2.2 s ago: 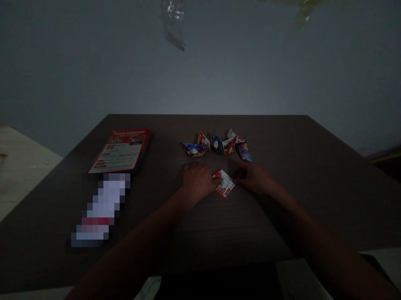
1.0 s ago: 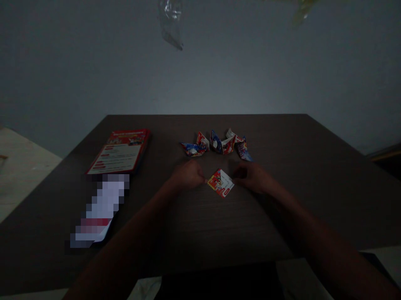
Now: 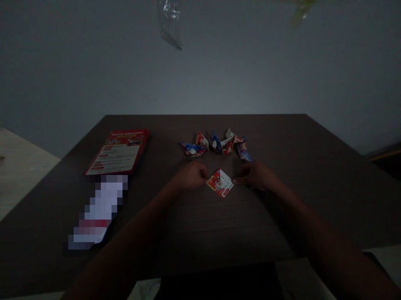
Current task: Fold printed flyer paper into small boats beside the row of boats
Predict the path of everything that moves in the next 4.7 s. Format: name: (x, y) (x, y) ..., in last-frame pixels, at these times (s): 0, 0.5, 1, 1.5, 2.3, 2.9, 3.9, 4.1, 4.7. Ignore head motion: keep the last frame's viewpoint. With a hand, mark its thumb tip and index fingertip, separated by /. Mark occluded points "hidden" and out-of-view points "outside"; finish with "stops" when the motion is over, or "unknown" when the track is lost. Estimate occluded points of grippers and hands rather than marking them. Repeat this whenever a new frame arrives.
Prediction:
folded red and white flyer paper: (221, 183) (221, 183) (221, 183) (221, 181) (221, 179) (226, 172) (226, 169) (230, 171) (230, 187)
left hand: (205, 181)/(207, 180) (206, 181)/(211, 181) (206, 181)/(211, 181) (205, 182)/(210, 181) (209, 182)/(216, 176) (219, 176)/(220, 173) (218, 181)/(223, 165) (213, 177)/(220, 157) (224, 191)/(232, 185)
right hand: (232, 183)/(240, 180) (236, 181)/(240, 179) (237, 182)/(240, 179) (236, 179)/(239, 178) (234, 177)/(229, 174) (237, 175)/(231, 167) (236, 164)/(234, 162) (237, 163)/(233, 160) (229, 173)/(227, 165)

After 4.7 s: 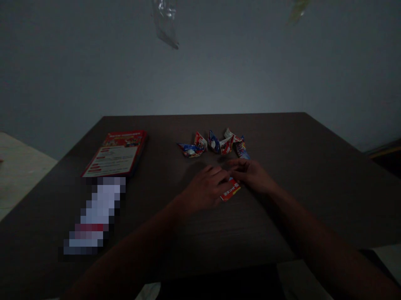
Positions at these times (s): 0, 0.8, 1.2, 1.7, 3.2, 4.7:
folded red and white flyer paper: (229, 187) (219, 180) (217, 179) stops
left hand: (224, 192)/(231, 186) (216, 190)/(218, 184) (209, 187)/(209, 185) (208, 184)/(204, 186) (211, 178)/(203, 183) (221, 177)/(202, 175)
right hand: (228, 173)/(226, 165) (230, 187)/(225, 186) (230, 186)/(224, 184) (228, 184)/(224, 183) (224, 175)/(225, 178) (223, 175)/(227, 179)

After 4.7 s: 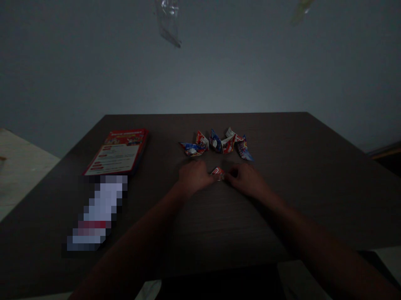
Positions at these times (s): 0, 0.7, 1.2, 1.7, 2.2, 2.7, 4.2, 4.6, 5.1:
folded red and white flyer paper: (217, 175) (218, 175) (219, 173) (218, 175) (218, 175) (218, 174) (218, 174) (220, 174) (217, 164)
left hand: (223, 176)/(204, 174) (221, 176)/(203, 172) (220, 178)/(205, 174) (218, 179)/(204, 177) (216, 179)/(205, 178) (215, 179)/(205, 177) (203, 179)/(205, 177) (219, 175)/(217, 171) (217, 165)/(215, 160)
right hand: (225, 174)/(229, 178) (223, 175)/(229, 179) (223, 177)/(229, 179) (223, 176)/(228, 178) (224, 177)/(228, 177) (226, 177)/(229, 176) (235, 176)/(232, 176) (234, 180)/(231, 179) (232, 172)/(229, 170)

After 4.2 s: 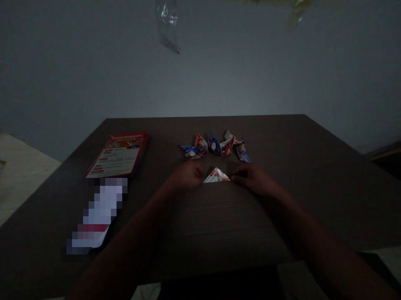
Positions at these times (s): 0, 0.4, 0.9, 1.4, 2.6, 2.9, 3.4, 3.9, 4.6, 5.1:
folded red and white flyer paper: (217, 176) (218, 176) (215, 167) (216, 166) (215, 167) (216, 167) (221, 181) (228, 181) (227, 175) (227, 176)
left hand: (202, 181)/(204, 179) (218, 178)/(216, 173) (216, 167)/(213, 163) (218, 166)/(219, 165) (216, 162)/(217, 167) (217, 162)/(219, 167) (224, 178)/(221, 185) (228, 178)/(228, 185) (225, 172)/(227, 179) (223, 170)/(218, 186)
right hand: (233, 178)/(231, 178) (232, 182)/(229, 180) (231, 174)/(228, 172) (232, 175)/(228, 172) (230, 173)/(225, 170) (228, 171)/(227, 174) (232, 169)/(233, 174) (232, 166)/(230, 171) (229, 166)/(225, 166) (227, 167)/(223, 168)

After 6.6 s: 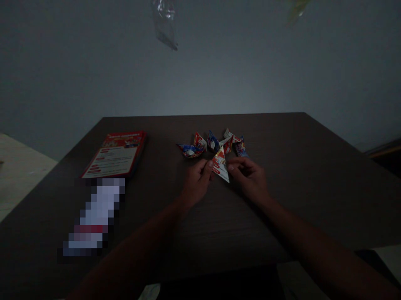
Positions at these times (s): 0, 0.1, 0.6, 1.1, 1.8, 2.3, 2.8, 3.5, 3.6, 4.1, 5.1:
folded red and white flyer paper: (220, 165) (219, 164) (220, 162) (215, 166) (216, 180) (215, 180) (215, 169) (215, 177) stops
left hand: (213, 163)/(213, 176) (212, 163)/(212, 175) (213, 162)/(213, 177) (215, 164)/(216, 162) (216, 166)/(220, 170) (216, 165)/(218, 170) (215, 183)/(217, 163) (214, 185)/(217, 175) (215, 183)/(217, 175) (215, 181)/(216, 175) (214, 183)/(221, 172)
right hand: (228, 167)/(228, 165) (226, 169)/(227, 166) (222, 172)/(222, 170) (220, 179)/(218, 176) (219, 179)/(217, 179) (222, 182)/(215, 180) (219, 178)/(215, 180) (209, 194)/(207, 186) (209, 196)/(207, 185) (213, 203)/(206, 181) (221, 194)/(217, 160)

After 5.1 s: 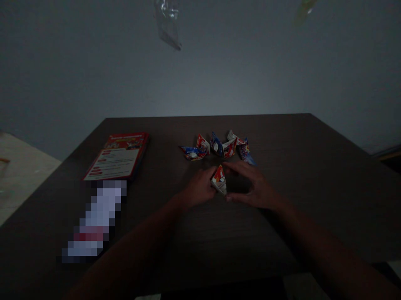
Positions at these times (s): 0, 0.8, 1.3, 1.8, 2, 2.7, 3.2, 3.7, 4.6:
left hand: (218, 188)/(225, 176) (225, 191)/(226, 180) (233, 196)/(232, 182) (232, 190)/(227, 195) (231, 188)/(229, 194) (231, 186)/(224, 196) (227, 181)/(227, 184) (228, 182)/(227, 187) (226, 181)/(226, 180)
right hand: (226, 201)/(222, 165) (225, 199)/(220, 167) (227, 187)/(222, 175) (228, 181)/(226, 182) (229, 178)/(231, 187) (227, 181)/(228, 182) (230, 176)/(228, 176) (229, 177)/(228, 178) (231, 179)/(229, 182)

